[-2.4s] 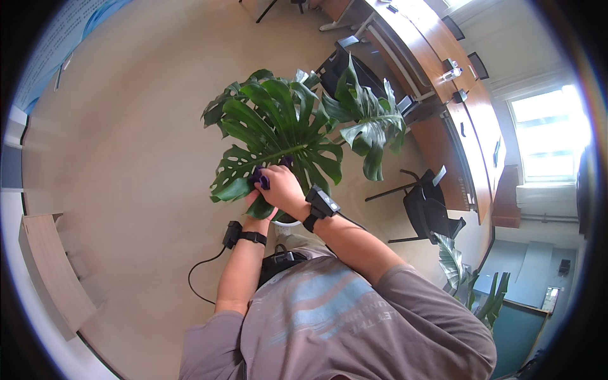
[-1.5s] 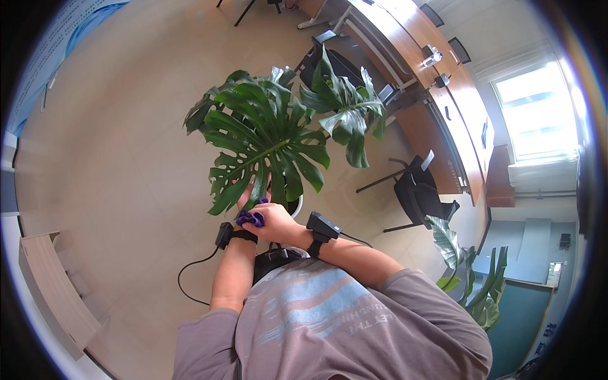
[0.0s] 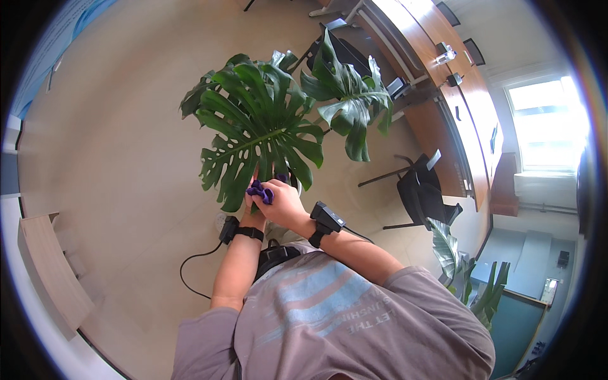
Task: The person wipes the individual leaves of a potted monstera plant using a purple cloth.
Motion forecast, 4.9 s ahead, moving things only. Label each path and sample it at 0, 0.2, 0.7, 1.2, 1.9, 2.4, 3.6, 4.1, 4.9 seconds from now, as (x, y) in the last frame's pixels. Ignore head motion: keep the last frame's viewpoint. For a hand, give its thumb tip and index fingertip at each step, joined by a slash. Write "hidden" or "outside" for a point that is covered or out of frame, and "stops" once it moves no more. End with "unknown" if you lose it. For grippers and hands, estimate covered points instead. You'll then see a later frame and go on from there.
purple cloth: (260, 192) (265, 196) (311, 173) (279, 141) (279, 179) (292, 209) (232, 219) (239, 153) (210, 161)
left hand: (249, 175)/(263, 163) (249, 174)/(265, 162) (289, 182)/(294, 178) (269, 164)/(276, 154) (264, 167)/(281, 158) (264, 164)/(284, 159) (196, 155)/(211, 155) (175, 130)/(207, 134) (199, 141)/(225, 164)
right hand: (256, 198)/(260, 190) (259, 203)/(261, 198) (311, 157)/(304, 155) (277, 147)/(282, 139) (274, 188)/(279, 179) (286, 207)/(287, 203) (237, 202)/(238, 195) (244, 137)/(245, 136) (205, 157)/(213, 158)

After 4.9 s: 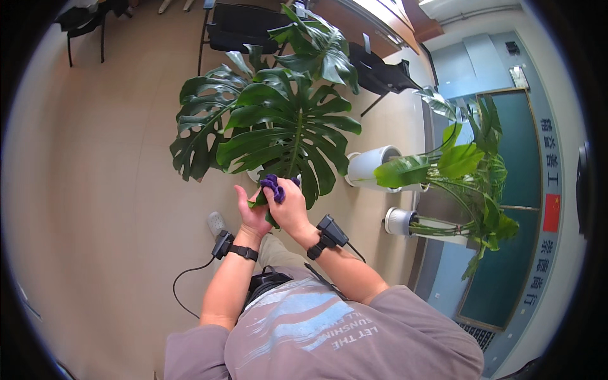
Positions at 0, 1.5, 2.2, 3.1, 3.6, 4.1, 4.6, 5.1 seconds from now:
purple cloth: (274, 186) (273, 213) (284, 241) (296, 183) (307, 171) (308, 174) (295, 175) (251, 175)
left hand: (234, 185)/(274, 177) (234, 178)/(272, 178) (278, 173)/(289, 161) (277, 148)/(273, 152) (293, 164)/(294, 150) (304, 194)/(305, 158) (303, 147)/(293, 157) (319, 180)/(297, 158)
right hand: (267, 188)/(272, 183) (269, 221)/(273, 210) (280, 241)/(279, 236) (295, 181)/(299, 157) (315, 151)/(309, 147) (302, 157)/(294, 157) (296, 158)/(290, 159) (291, 168)/(278, 155)

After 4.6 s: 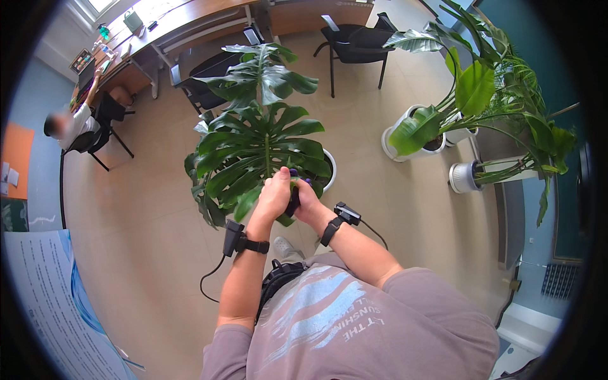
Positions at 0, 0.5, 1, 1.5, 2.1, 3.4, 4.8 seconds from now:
purple cloth: (295, 193) (270, 203) (302, 209) (293, 226) (287, 240) (205, 180) (213, 173)
left hand: (283, 169)/(289, 177) (311, 190)/(290, 177) (301, 188)/(292, 181) (291, 190)/(299, 192) (253, 207)/(255, 203) (195, 174)/(208, 176) (211, 162)/(221, 160)
right hand: (289, 178)/(284, 181) (304, 182)/(287, 177) (301, 187)/(287, 190) (300, 208)/(287, 209) (299, 218)/(277, 222) (214, 171)/(208, 168) (231, 170)/(221, 160)

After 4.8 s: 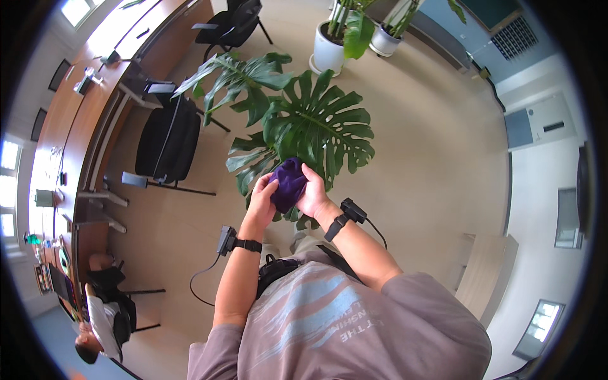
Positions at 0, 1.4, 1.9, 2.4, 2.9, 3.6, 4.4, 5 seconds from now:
purple cloth: (288, 184) (330, 199) (313, 195) (304, 200) (305, 206) (301, 217) (280, 191) (272, 225)
left hand: (275, 180)/(277, 172) (266, 198)/(266, 179) (253, 185)/(271, 182) (267, 193)/(278, 190) (276, 178)/(290, 172) (259, 183)/(272, 178) (253, 180)/(271, 174) (263, 189)/(286, 187)
right hand: (304, 162)/(285, 167) (352, 186)/(339, 181) (341, 183)/(322, 173) (333, 187)/(314, 178) (333, 193)/(312, 183) (308, 207)/(299, 200) (280, 207)/(282, 188) (270, 236)/(272, 224)

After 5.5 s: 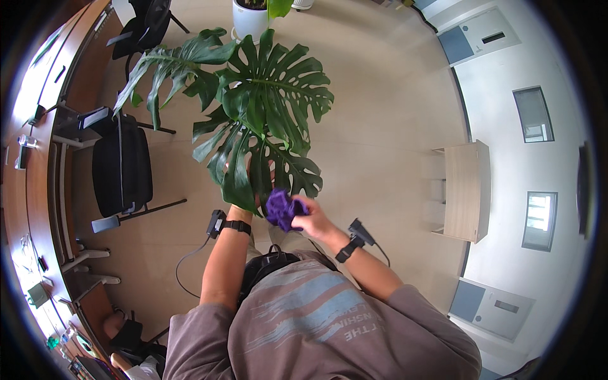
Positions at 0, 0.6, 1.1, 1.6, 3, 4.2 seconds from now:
purple cloth: (283, 209) (263, 170) (277, 206) (241, 147) (296, 158) (269, 198)
left hand: (229, 164)/(261, 152) (232, 167)/(250, 155) (254, 169)/(260, 154) (221, 165)/(243, 152) (244, 170)/(264, 165) (229, 171)/(266, 166)
right hand: (291, 222)/(282, 207) (258, 185)/(257, 171) (280, 215)/(276, 202) (246, 155)/(244, 148) (296, 162)/(288, 153) (265, 216)/(268, 203)

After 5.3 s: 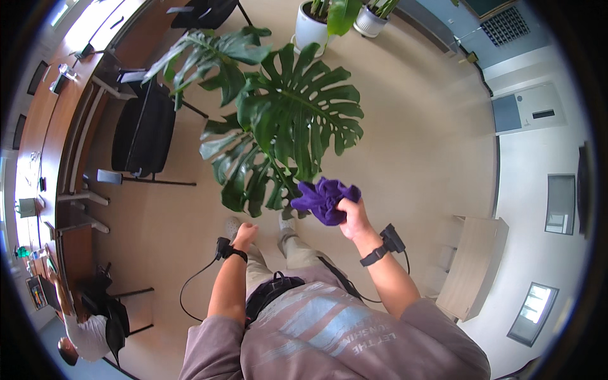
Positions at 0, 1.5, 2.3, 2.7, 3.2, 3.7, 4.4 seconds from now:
purple cloth: (325, 199) (321, 169) (319, 211) (344, 201) (310, 192) (322, 213) (365, 179)
left hand: (257, 220)/(254, 221) (285, 198)/(294, 185) (264, 190)/(293, 190) (288, 198)/(303, 191) (290, 188)/(312, 182) (285, 192)/(310, 185) (300, 188)/(320, 182)
right hand: (337, 203)/(330, 188) (325, 169)/(317, 154) (316, 239)/(311, 224) (353, 201)/(345, 191) (314, 201)/(310, 186) (322, 232)/(321, 212) (370, 183)/(362, 170)

